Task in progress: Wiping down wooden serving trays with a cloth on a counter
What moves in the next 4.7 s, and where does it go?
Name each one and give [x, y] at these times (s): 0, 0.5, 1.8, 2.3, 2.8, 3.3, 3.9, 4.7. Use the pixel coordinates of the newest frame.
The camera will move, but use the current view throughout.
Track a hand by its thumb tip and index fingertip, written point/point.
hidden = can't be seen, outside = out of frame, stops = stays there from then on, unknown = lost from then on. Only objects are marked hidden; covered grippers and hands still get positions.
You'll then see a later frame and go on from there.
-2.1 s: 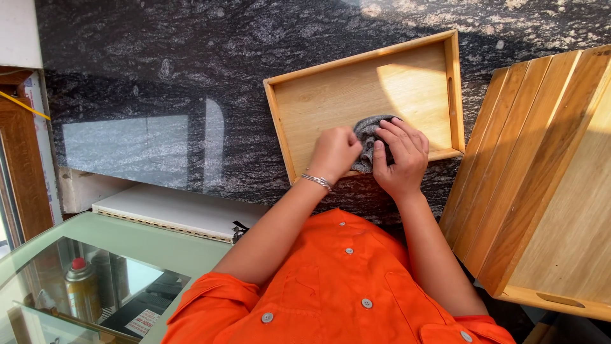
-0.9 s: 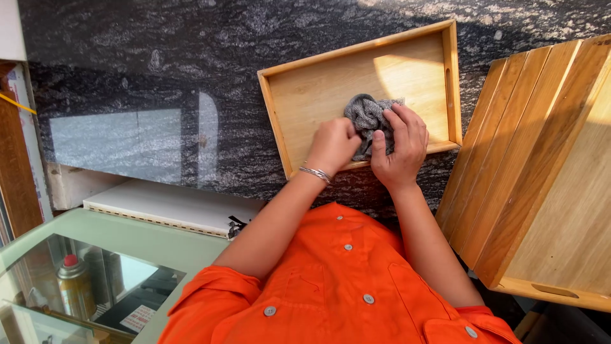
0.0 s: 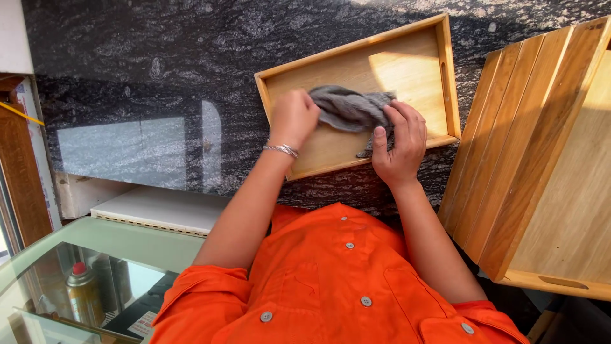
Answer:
wooden serving tray: [362, 97] [362, 97] [362, 97] [362, 97] [362, 97] [352, 99] [342, 96] [340, 90]
grey cloth: [353, 111] [357, 113] [354, 112] [353, 112] [360, 107] [367, 89] [377, 103] [373, 106]
left hand: [311, 108]/[310, 110] [335, 133]/[333, 136] [327, 133]/[326, 136] [327, 129]/[325, 132] [345, 126]/[343, 130] [315, 97]/[319, 93] [300, 99]/[302, 93] [296, 95]/[297, 91]
right hand: [378, 127]/[385, 107] [368, 130]/[373, 124] [371, 125]/[372, 123] [370, 124]/[373, 123] [370, 122]/[373, 120] [348, 118]/[356, 113] [337, 130]/[343, 136] [327, 129]/[332, 138]

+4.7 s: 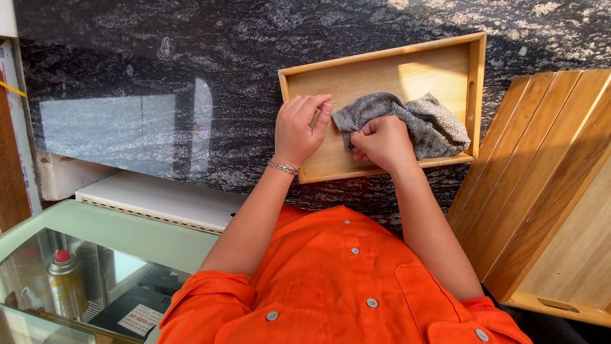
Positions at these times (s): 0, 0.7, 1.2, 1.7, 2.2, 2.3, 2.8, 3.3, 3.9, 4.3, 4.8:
grey cloth: [405, 122] [403, 120] [410, 120] [406, 121] [402, 119] [411, 113] [419, 117] [422, 100] [384, 126] [355, 128] [342, 122]
left hand: [331, 105]/[331, 100] [329, 104]/[331, 100] [326, 103]/[328, 99] [327, 103]/[329, 99] [327, 103]/[329, 99] [326, 103]/[329, 100] [316, 104]/[328, 96] [305, 105]/[313, 83] [289, 92]/[278, 67] [288, 92]/[277, 63] [284, 92]/[277, 64]
right hand: [353, 140]/[356, 149] [353, 135]/[356, 145] [368, 143]/[371, 152] [353, 139]/[358, 146] [352, 138]/[356, 145] [372, 139]/[378, 145] [370, 140]/[374, 146] [407, 112]/[418, 118] [385, 135]/[391, 127] [346, 149]/[358, 124] [324, 144]/[329, 133]

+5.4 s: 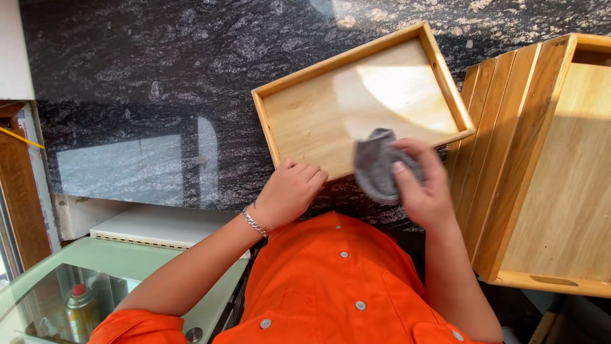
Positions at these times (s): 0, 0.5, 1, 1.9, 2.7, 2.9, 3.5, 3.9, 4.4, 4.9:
wooden serving tray: [359, 105] [309, 154] [299, 184] [264, 152] [285, 195] [300, 182] [294, 267] [289, 239] [305, 208] [208, 116]
grey cloth: [384, 168] [368, 215] [380, 198] [395, 172] [436, 241] [467, 234] outside [450, 293] [464, 231] [396, 218]
left hand: [322, 185]/[319, 179] [297, 296]/[315, 215] [267, 197]/[271, 170] [32, 94]/[126, 103] [107, 104]/[153, 118] [89, 112]/[154, 78] outside/[262, 240] [313, 343]/[253, 231] [346, 265]/[265, 203] outside
right hand: [398, 166]/[394, 146] [358, 230]/[364, 197] [377, 209]/[365, 179] [393, 173]/[383, 153] [433, 218]/[464, 179] [402, 207]/[443, 192] outside/[410, 336] [413, 307]/[392, 251] [435, 259]/[418, 210] [372, 198]/[368, 153]

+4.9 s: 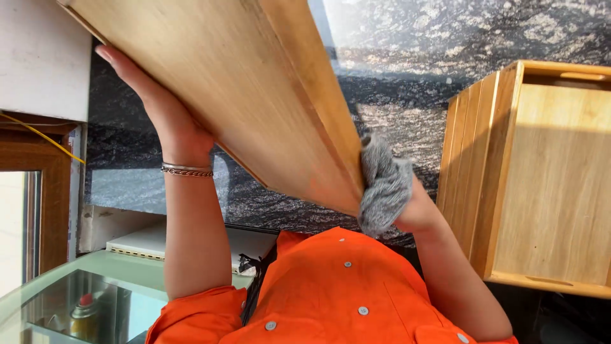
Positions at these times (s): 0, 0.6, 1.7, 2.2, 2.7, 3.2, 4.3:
wooden serving tray: [248, 91] [275, 113] [311, 85] [303, 84] [276, 75] [271, 81] [306, 116]
grey cloth: [384, 185] [397, 175] [368, 206] [363, 194] [434, 108] [323, 157] [331, 115]
left hand: [105, 59]/[156, 10] [171, 64]/[224, 67] [228, 97]/[259, 102] [230, 112]/[258, 109] [194, 113]/[208, 90] [207, 135]/[225, 99] [262, 140]/[290, 118]
right hand: [364, 164]/[361, 137] [390, 142]/[390, 117] [373, 142]/[387, 115] [363, 146]/[384, 120] [417, 103]/[453, 80] [315, 200]/[318, 160] [296, 122]/[323, 26]

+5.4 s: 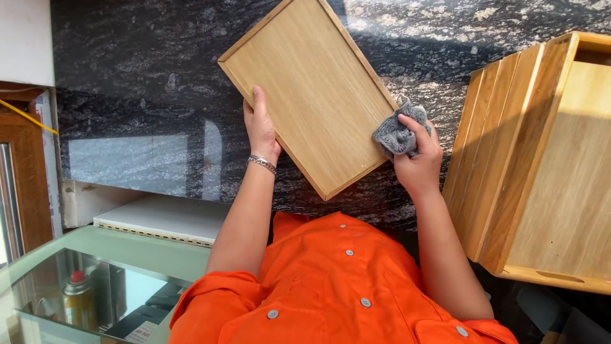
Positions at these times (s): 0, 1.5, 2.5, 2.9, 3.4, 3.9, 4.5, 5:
wooden serving tray: [310, 94] [323, 89] stops
grey cloth: [401, 132] [371, 163] [376, 149] [378, 148] [380, 135] [383, 160] [376, 165] [384, 158]
left hand: [259, 81]/[256, 82] [330, 87]/[319, 65] [326, 88]/[316, 67] stops
right hand: [397, 139]/[400, 115] [375, 170]/[375, 156] [375, 150]/[385, 153] [374, 155]/[385, 150] [391, 131]/[391, 111] [385, 150]/[384, 143] [376, 154]/[381, 156] [383, 148]/[393, 151]

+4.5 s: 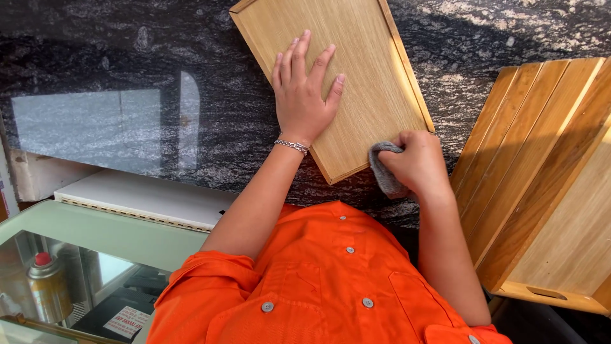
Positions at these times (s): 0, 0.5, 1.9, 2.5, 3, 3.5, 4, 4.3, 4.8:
wooden serving tray: [332, 67] [332, 67] [332, 67] [332, 67] [332, 67] [332, 67] [342, 63] [354, 74] [337, 39]
grey cloth: [386, 167] [398, 163] [391, 164] [370, 157] [317, 66] [267, 15] [278, 2] [388, 106] [395, 87]
left hand: [342, 75]/[332, 49] [340, 75]/[331, 50] [340, 73]/[332, 49] [340, 72]/[332, 48] [276, 58]/[279, 37] [208, 39]/[246, 54] [254, 10]/outside [264, 7]/[253, 8] [316, 95]/[303, 82]
right hand: [388, 155]/[392, 157] [397, 151]/[409, 158] [389, 152]/[399, 161] [369, 142]/[379, 143] [318, 105]/[310, 92] [280, 86]/[266, 61] [280, 79]/[265, 54] [376, 149]/[367, 134] [383, 130]/[373, 114]

